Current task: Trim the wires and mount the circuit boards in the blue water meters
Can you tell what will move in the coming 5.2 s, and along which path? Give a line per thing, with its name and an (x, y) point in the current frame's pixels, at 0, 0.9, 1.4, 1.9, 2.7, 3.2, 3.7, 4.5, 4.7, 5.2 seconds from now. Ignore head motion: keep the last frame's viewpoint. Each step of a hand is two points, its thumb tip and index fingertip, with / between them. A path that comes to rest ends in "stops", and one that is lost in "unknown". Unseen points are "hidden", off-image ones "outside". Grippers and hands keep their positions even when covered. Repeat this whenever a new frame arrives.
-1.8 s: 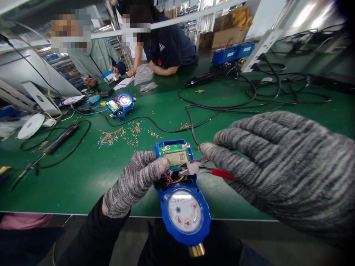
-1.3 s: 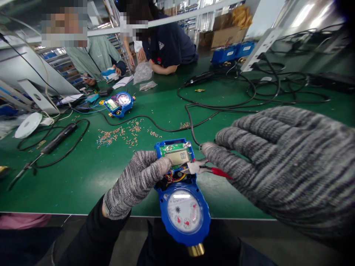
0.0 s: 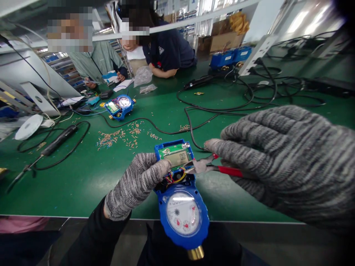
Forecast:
LCD circuit board in blue water meter housing: (176, 156) (180, 162) (177, 157) (179, 158) stops
red-handled cutting pliers: (217, 166) (217, 172) (225, 161) (219, 164) (217, 169) (211, 170) (209, 170) (223, 167) (222, 168) (219, 168)
left hand: (176, 163)/(188, 166) (177, 170)/(181, 173) (176, 160)/(186, 160) (181, 165)/(187, 173) (184, 163)/(186, 175) (184, 165)/(183, 175) (182, 167)/(182, 176) (182, 165)/(190, 162) (185, 167)/(187, 173) (185, 168)/(181, 182)
right hand: (225, 158)/(206, 145) (222, 166)/(210, 157) (229, 160)/(214, 145) (229, 159)/(209, 147) (235, 164)/(210, 152) (231, 167)/(212, 163) (227, 168)/(212, 164) (231, 159)/(212, 148) (227, 164)/(212, 153) (223, 165)/(210, 154)

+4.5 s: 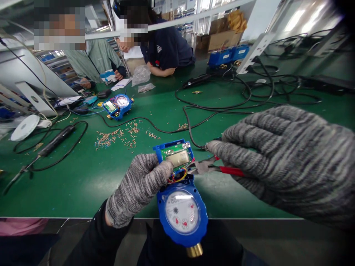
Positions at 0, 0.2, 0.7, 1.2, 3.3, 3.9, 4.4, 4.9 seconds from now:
red-handled cutting pliers: (219, 166) (218, 167) (216, 167) (219, 167) (212, 165) (214, 166) (230, 156) hidden
left hand: (178, 164)/(186, 161) (181, 166)/(184, 172) (181, 168)/(178, 181) (181, 168)/(175, 183) unknown
right hand: (226, 158)/(208, 147) (223, 163)/(209, 152) (219, 164)/(206, 153) (224, 165)/(213, 154) (216, 169)/(207, 152) (210, 170)/(208, 157) (227, 162)/(222, 149) (217, 162)/(203, 145)

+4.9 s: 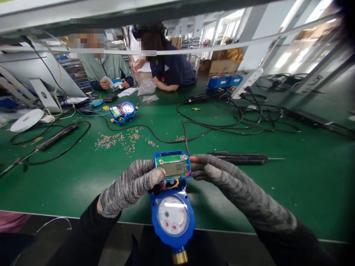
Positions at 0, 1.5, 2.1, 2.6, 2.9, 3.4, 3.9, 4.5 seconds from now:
LCD circuit board in blue water meter housing: (172, 166) (167, 169) (175, 168) (180, 167) stops
left hand: (166, 172)/(174, 166) (159, 186)/(168, 171) (165, 179)/(166, 183) (164, 190)/(166, 188) (171, 188)/(176, 189) (168, 190)/(171, 190) (164, 188)/(165, 189) (166, 188)/(170, 189)
right hand: (206, 171)/(196, 156) (189, 175)/(186, 163) (182, 174)/(174, 171) (185, 172)/(181, 172) (185, 176)/(183, 180) (183, 177)/(182, 177) (184, 179)/(183, 182) (185, 180)/(179, 174)

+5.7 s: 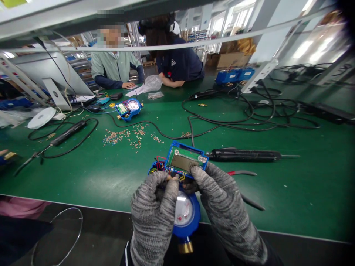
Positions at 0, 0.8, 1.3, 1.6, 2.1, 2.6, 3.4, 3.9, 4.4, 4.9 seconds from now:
LCD circuit board in blue water meter housing: (186, 161) (183, 162) (183, 162) (183, 161) (182, 161) (176, 161) (172, 153) stops
red-handled cutting pliers: (242, 185) (242, 185) (242, 185) (242, 185) (242, 185) (242, 185) (242, 185) (230, 182) (222, 164) (225, 183)
left hand: (172, 178)/(171, 178) (170, 179)/(169, 179) (170, 178)/(173, 181) (172, 176)/(179, 183) (172, 183)/(177, 185) (154, 162)/(152, 148) (165, 148)/(159, 167) (163, 146)/(157, 162) (161, 152)/(161, 159) (167, 147)/(154, 166)
right hand: (193, 169)/(187, 162) (188, 169)/(179, 162) (190, 171)/(185, 172) (187, 172)/(183, 166) (188, 170)/(181, 167) (184, 163)/(175, 162) (219, 174)/(218, 156) (246, 189)/(231, 175) (234, 176)/(224, 166) (236, 199)/(226, 175)

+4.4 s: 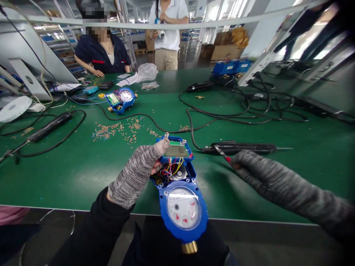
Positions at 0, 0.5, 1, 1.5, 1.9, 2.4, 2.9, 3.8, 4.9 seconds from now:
red-handled cutting pliers: (230, 160) (230, 179) (250, 168) hidden (216, 154) (214, 155) (218, 155) (219, 158) (217, 161)
left hand: (163, 149)/(163, 157) (171, 143)/(155, 165) (168, 148)/(165, 160) unknown
right hand: (237, 171)/(226, 161) (237, 193)/(227, 169) (245, 172)/(235, 157) (228, 151)/(212, 139) (225, 156)/(208, 143) (219, 161)/(203, 148) (221, 166)/(204, 147) (225, 168)/(193, 146) (233, 164)/(218, 154)

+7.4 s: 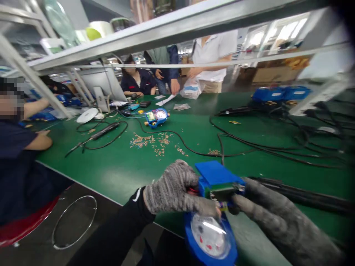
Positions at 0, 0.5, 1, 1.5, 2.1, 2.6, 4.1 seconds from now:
left hand: (226, 216)/(203, 203) (212, 220)/(190, 203) (193, 196)/(192, 191) (200, 194)/(186, 177) (203, 204)/(203, 200) (199, 205)/(199, 207) (200, 203)/(204, 205)

